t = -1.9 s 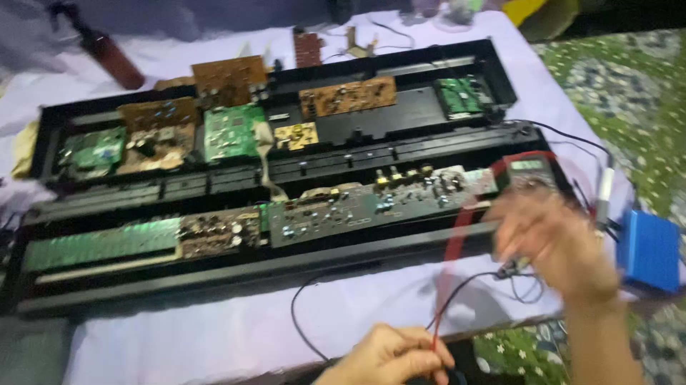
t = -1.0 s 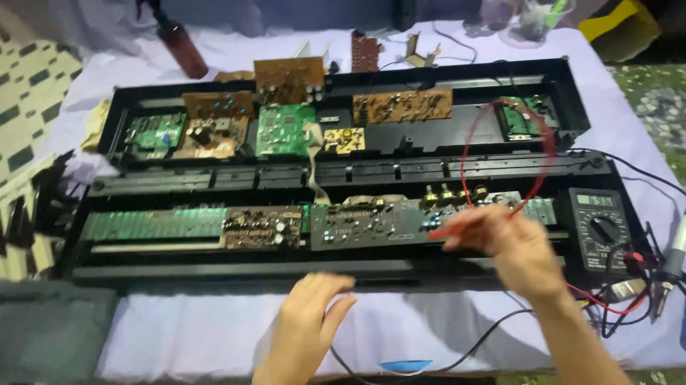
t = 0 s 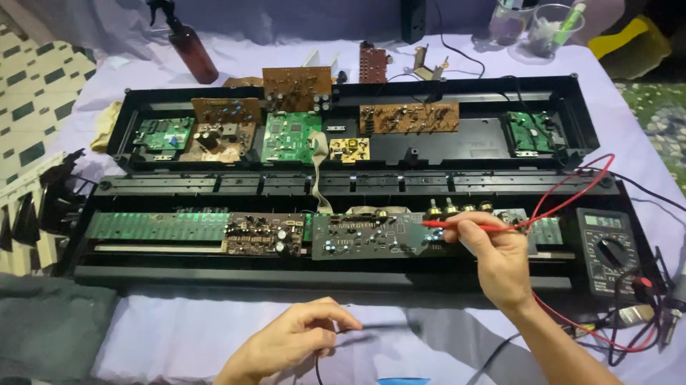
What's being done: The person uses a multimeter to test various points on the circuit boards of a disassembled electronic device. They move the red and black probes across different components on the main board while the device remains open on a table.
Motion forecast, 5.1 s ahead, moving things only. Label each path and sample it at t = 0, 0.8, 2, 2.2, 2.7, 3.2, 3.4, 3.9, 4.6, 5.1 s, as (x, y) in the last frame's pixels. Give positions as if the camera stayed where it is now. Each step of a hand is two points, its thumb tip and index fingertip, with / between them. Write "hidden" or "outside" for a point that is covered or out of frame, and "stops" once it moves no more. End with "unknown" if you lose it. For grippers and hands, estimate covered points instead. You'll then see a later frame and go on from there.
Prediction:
red multimeter probe: (463, 226) (425, 248) (427, 240) (430, 245) (441, 256) (428, 252) (443, 257) (443, 249) (460, 253) (460, 254)
black multimeter probe: (373, 326) (395, 281) (333, 234) (335, 243) (359, 262) (369, 259) (367, 257) (369, 255) stops
left hand: (329, 344)/(359, 333) (399, 298)/(404, 271) (347, 229)/(345, 226) (351, 237)/(349, 233) (373, 255)/(374, 246) (377, 259)/(378, 245) (377, 256)/(378, 245) (376, 256)/(379, 245) (374, 252)/(378, 239) (373, 251)/(377, 239)
right hand: (465, 223)/(449, 224) (424, 245)/(411, 248) (422, 243)/(420, 236) (425, 247)/(422, 242) (435, 255)/(434, 254) (421, 255)/(420, 247) (435, 250)/(436, 253) (433, 245)/(434, 241) (452, 245)/(452, 253) (450, 247)/(451, 253)

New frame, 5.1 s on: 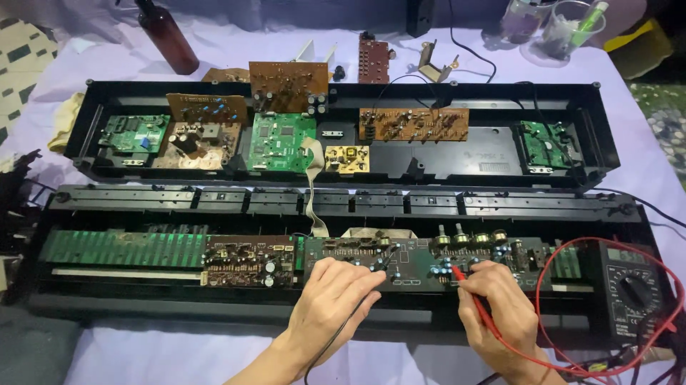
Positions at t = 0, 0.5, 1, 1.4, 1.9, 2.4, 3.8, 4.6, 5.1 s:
red multimeter probe: (474, 296) (474, 295) (483, 293) (479, 288) (490, 288) (492, 287) (500, 286) stops
right hand: (462, 287)/(464, 294) (463, 286)/(462, 292) (475, 282)/(475, 287) (464, 276)/(468, 279) (475, 276)/(474, 282) (481, 277)/(474, 277) stops

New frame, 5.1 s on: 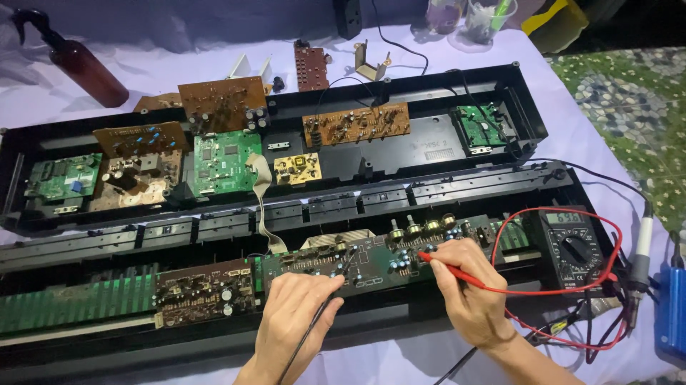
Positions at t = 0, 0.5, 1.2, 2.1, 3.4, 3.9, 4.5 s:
red multimeter probe: (452, 271) (449, 271) (455, 274) (451, 274) (384, 284) stops
black multimeter probe: (330, 295) (330, 295) (326, 297) (328, 297) (293, 315) (300, 312) (301, 312)
left hand: (338, 299)/(340, 281) (339, 299)/(341, 283) (337, 299)/(339, 282) (337, 299)/(339, 282) (309, 302)/(310, 310) (315, 303)/(316, 303) (317, 302)/(317, 304)
right hand: (437, 262)/(432, 264) (434, 262)/(427, 264) (440, 265)/(435, 272) (438, 266)/(433, 271) (372, 282)/(369, 281) (372, 291)/(366, 284) (371, 285)/(366, 281)

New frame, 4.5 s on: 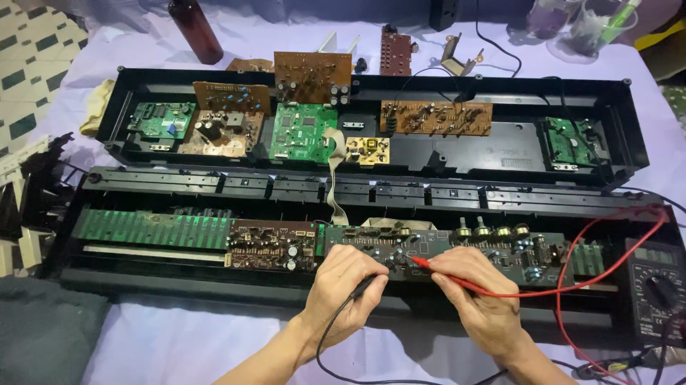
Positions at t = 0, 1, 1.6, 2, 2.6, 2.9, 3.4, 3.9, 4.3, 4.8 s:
red multimeter probe: (448, 276) (448, 278) (448, 278) (448, 277) (451, 276) (448, 289) (440, 290) (441, 289) (441, 288) (447, 286)
black multimeter probe: (367, 282) (366, 283) (367, 282) (368, 282) (366, 282) (351, 284) stops
left hand: (384, 276)/(382, 278) (384, 275)/(383, 278) (384, 274)/(383, 279) (385, 275)/(383, 280) (384, 275)/(382, 279) (369, 272)/(366, 284) stops
right hand: (435, 274)/(430, 269) (435, 277)/(430, 272) (435, 277)/(431, 273) (434, 277)/(429, 272) (438, 274)/(433, 271) (436, 287)/(428, 284) (429, 292)/(422, 288) (430, 292)/(423, 285) (430, 291)/(423, 285) (435, 286)/(428, 280)

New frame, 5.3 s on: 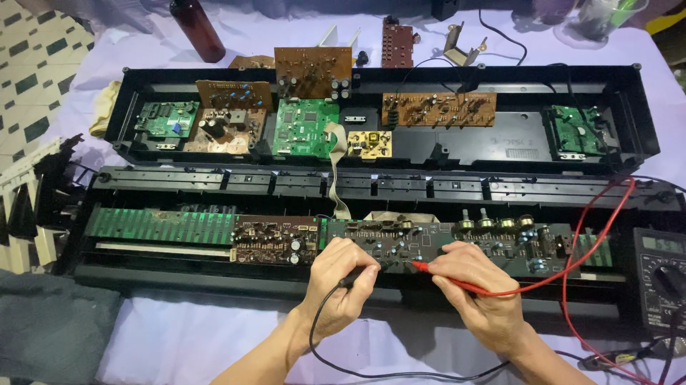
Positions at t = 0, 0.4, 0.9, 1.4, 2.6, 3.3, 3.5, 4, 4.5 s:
red multimeter probe: (448, 278) (446, 276) (441, 274) (442, 274) (436, 276) (434, 277) (434, 277) (447, 276) (444, 275)
black multimeter probe: (356, 275) (356, 275) (355, 273) (356, 272) (353, 272) (352, 270) (350, 271) (333, 265) (330, 261)
left hand: (373, 266)/(370, 278) (373, 266)/(370, 278) (372, 263)/(373, 271) (372, 263)/(374, 270) (369, 263)/(369, 272) (369, 261)/(369, 270) (368, 261)/(366, 272) (352, 255)/(354, 264) (347, 253)/(345, 264)
right hand: (436, 279)/(429, 274) (435, 279)/(429, 269) (429, 279)/(422, 264) (430, 279)/(422, 264) (426, 280)/(416, 270) (423, 280)/(413, 272) (424, 278)/(414, 270) (436, 276)/(427, 274) (436, 276)/(427, 272)

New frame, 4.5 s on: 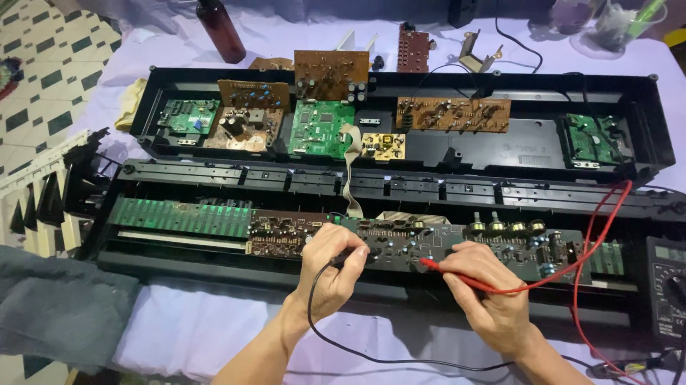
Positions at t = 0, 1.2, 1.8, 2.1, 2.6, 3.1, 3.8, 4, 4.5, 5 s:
red multimeter probe: (456, 275) (437, 277) (435, 277) (436, 277) (437, 276) (451, 264) (440, 261) (439, 260) (445, 261) (462, 256)
black multimeter probe: (344, 256) (343, 257) (340, 255) (344, 259) (369, 279) (358, 265) (366, 254) stops
left hand: (361, 248)/(359, 260) (359, 250)/(356, 264) (357, 248)/(353, 262) (361, 249)/(358, 262) (384, 262)/(376, 275) (375, 250)/(371, 259) (384, 251)/(381, 251) (386, 250)/(380, 253) (385, 251)/(382, 253) (389, 254)/(386, 252)
right hand: (447, 276)/(439, 271) (433, 281)/(421, 269) (433, 281)/(421, 269) (433, 281)/(420, 270) (432, 279)/(421, 267) (451, 268)/(439, 255) (436, 269)/(427, 251) (436, 269)/(426, 251) (444, 266)/(433, 251) (464, 263)/(453, 249)

